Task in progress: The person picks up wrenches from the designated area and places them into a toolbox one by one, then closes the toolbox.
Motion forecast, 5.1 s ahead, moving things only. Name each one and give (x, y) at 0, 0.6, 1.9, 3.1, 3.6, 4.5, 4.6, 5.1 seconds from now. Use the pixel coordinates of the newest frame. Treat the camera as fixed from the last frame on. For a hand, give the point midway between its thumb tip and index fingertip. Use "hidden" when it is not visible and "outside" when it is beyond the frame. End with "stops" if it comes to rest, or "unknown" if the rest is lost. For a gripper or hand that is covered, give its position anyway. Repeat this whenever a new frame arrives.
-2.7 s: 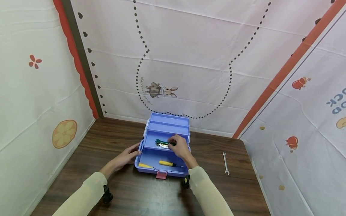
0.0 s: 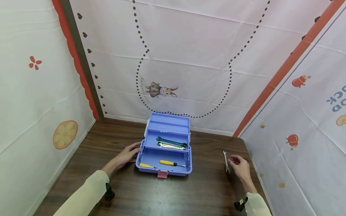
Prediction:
small silver wrench: (226, 162) (226, 162) (226, 161) (227, 160) (224, 158) (200, 147) (198, 148) (184, 144)
right hand: (228, 159) (227, 163) (226, 165) (226, 164) (224, 162) (199, 150) (197, 149) (183, 146)

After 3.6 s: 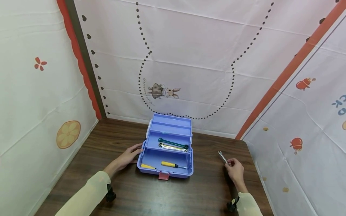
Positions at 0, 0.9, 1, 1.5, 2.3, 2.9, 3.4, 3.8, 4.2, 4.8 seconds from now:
small silver wrench: (225, 160) (202, 149) (199, 149) (185, 146) (174, 143) stops
right hand: (226, 164) (201, 152) (198, 151) (185, 147) (173, 145) (172, 146) (173, 145) (181, 144) (190, 143) (195, 143)

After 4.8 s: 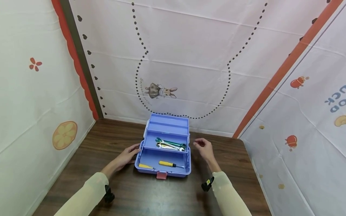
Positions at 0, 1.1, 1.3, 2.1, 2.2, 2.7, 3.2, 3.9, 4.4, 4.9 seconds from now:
left hand: (138, 146) (139, 134) (141, 134) (142, 134) (142, 133) (142, 131) (141, 129) (140, 127) (141, 136) (142, 141)
right hand: (193, 142) (188, 140) (187, 141) (186, 141) (186, 140) (188, 138) (190, 137) (193, 137) (189, 146) (187, 147)

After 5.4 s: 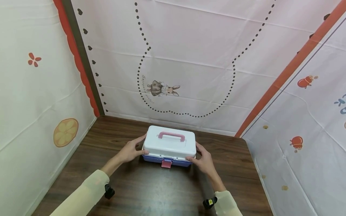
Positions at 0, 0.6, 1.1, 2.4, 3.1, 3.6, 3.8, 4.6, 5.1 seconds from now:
right hand: (188, 150) (188, 151) (188, 153) (176, 168) (168, 168) (166, 170) (166, 170) (169, 162) (167, 164)

